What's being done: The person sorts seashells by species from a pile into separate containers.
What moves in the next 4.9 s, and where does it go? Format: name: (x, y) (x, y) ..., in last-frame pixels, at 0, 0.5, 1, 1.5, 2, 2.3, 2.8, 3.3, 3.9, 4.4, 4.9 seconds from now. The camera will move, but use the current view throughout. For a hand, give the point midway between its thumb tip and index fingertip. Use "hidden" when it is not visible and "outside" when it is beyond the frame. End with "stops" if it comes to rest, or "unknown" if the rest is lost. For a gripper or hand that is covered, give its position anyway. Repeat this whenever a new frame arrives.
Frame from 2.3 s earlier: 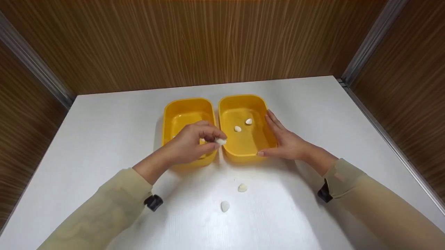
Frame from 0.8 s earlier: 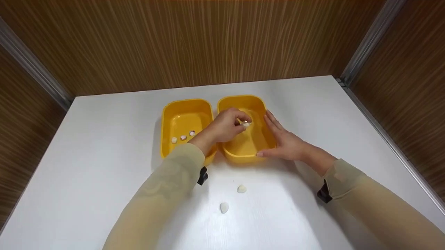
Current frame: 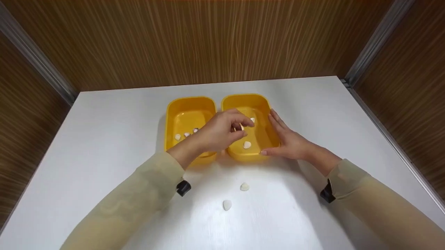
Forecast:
white seashell: (227, 205) (227, 205) (227, 205) (227, 205) (227, 205) (227, 205) (227, 205) (227, 205) (227, 205) (230, 198) (234, 155)

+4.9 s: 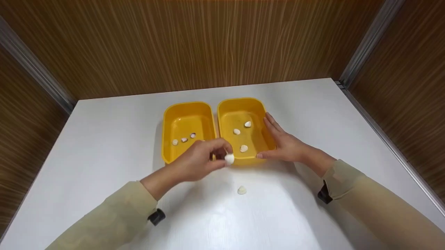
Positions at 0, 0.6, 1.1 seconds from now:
white seashell: (229, 159) (236, 125) (236, 122)
left hand: (235, 159) (241, 125) (241, 122)

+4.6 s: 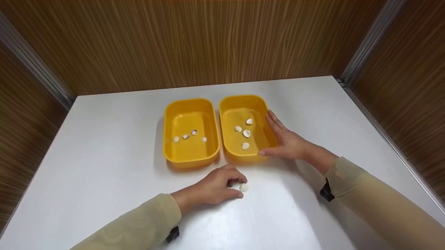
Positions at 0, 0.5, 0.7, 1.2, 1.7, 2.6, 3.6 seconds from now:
cream seashell: (244, 187) (244, 188) (244, 188) (244, 188) (244, 188) (243, 186) (239, 131)
left hand: (249, 188) (248, 187) (248, 187) (248, 188) (248, 187) (247, 185) (243, 133)

